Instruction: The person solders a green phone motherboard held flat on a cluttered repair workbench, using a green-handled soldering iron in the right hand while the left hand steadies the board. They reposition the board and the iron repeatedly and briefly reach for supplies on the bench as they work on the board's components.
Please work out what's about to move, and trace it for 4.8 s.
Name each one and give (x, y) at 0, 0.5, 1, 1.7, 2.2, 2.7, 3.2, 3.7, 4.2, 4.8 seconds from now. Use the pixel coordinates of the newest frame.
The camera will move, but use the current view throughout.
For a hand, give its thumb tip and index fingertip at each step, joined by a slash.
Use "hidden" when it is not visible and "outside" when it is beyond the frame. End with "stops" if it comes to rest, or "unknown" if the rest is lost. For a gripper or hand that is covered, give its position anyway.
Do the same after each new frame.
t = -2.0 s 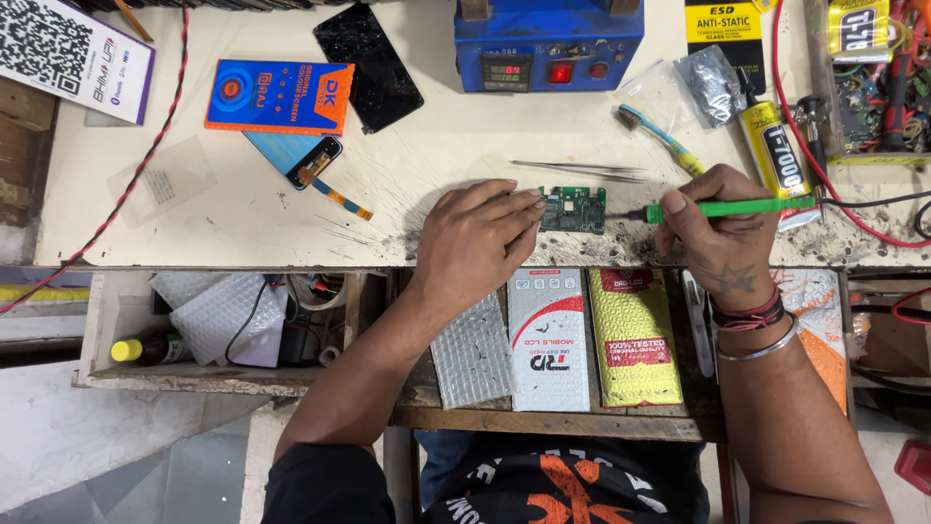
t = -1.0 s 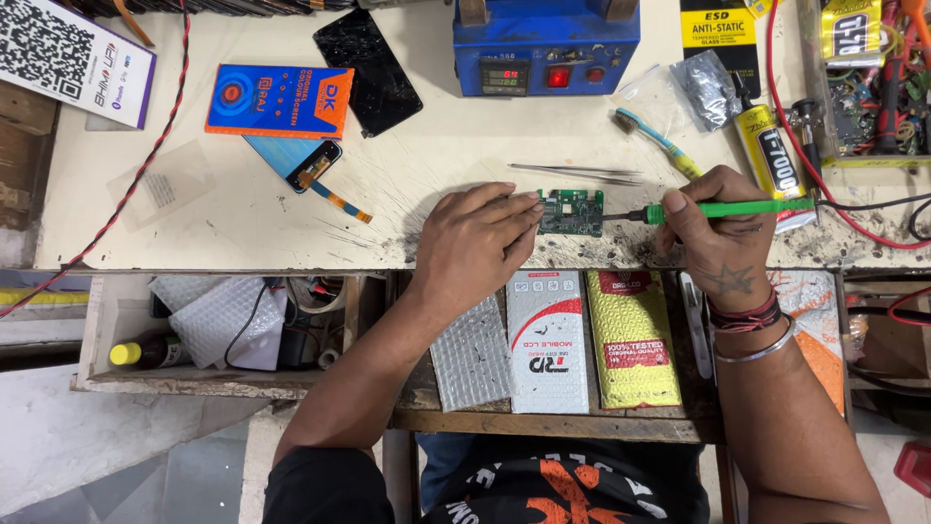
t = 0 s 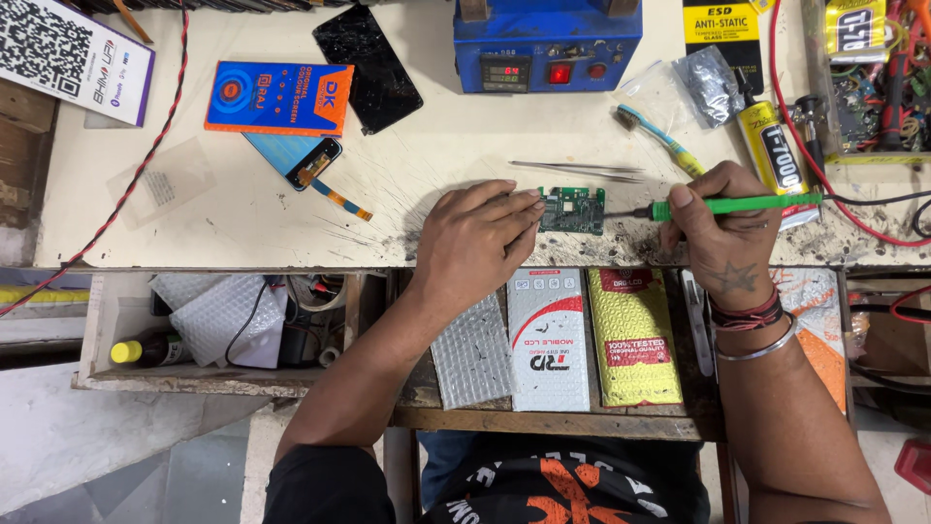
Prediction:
green-handled soldering iron: (706, 207) (710, 202) (707, 204) (702, 205) (703, 204) (711, 202) (754, 201) (774, 213) (776, 204) (756, 207)
green phone motherboard: (572, 210) (573, 209) (573, 210) (573, 209) (573, 208) (573, 207) (587, 222) stops
left hand: (532, 226)/(535, 210) (534, 224)/(536, 211) (533, 226)/(536, 209) (534, 224)/(536, 209) (533, 224)/(536, 208) (535, 223)/(538, 207) (510, 204)/(521, 187) outside outside (578, 259)/(578, 218)
right hand: (678, 188)/(691, 207) (682, 183)/(695, 203) (679, 185)/(692, 205) (678, 186)/(692, 203) (676, 184)/(690, 203) (685, 181)/(697, 201) (741, 174)/(746, 197) (769, 182)/(771, 205) (772, 178)/(771, 217) (751, 183)/(751, 212)

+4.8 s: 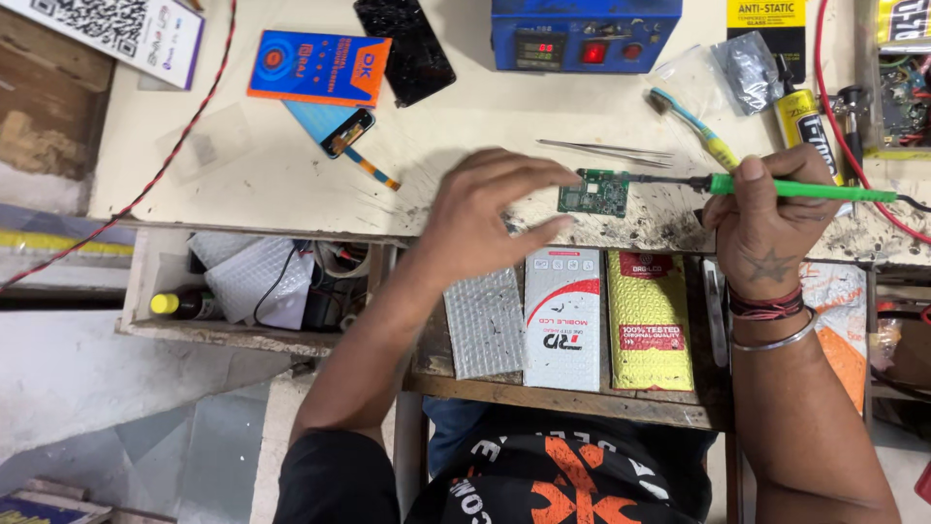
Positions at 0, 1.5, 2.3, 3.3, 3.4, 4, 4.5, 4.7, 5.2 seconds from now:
green-handled soldering iron: (759, 186) (709, 177) (727, 177) (736, 172) (736, 173) (733, 182) (720, 189) (713, 189) (710, 190)
green phone motherboard: (594, 192) (575, 173) (565, 174) (567, 183) (558, 183) stops
left hand: (578, 225)/(581, 185) (541, 196)/(555, 144) (547, 221)/(552, 155) (544, 213)/(567, 172) (540, 223)/(555, 177) (542, 211)/(558, 156) (546, 210)/(549, 165) stops
right hand: (755, 162)/(754, 192) (688, 158)/(699, 184) (716, 154)/(726, 179) (732, 148)/(734, 174) (734, 149)/(738, 173) (732, 157)/(735, 185) (709, 160)/(721, 188) (697, 163)/(708, 192) (692, 164)/(705, 194)

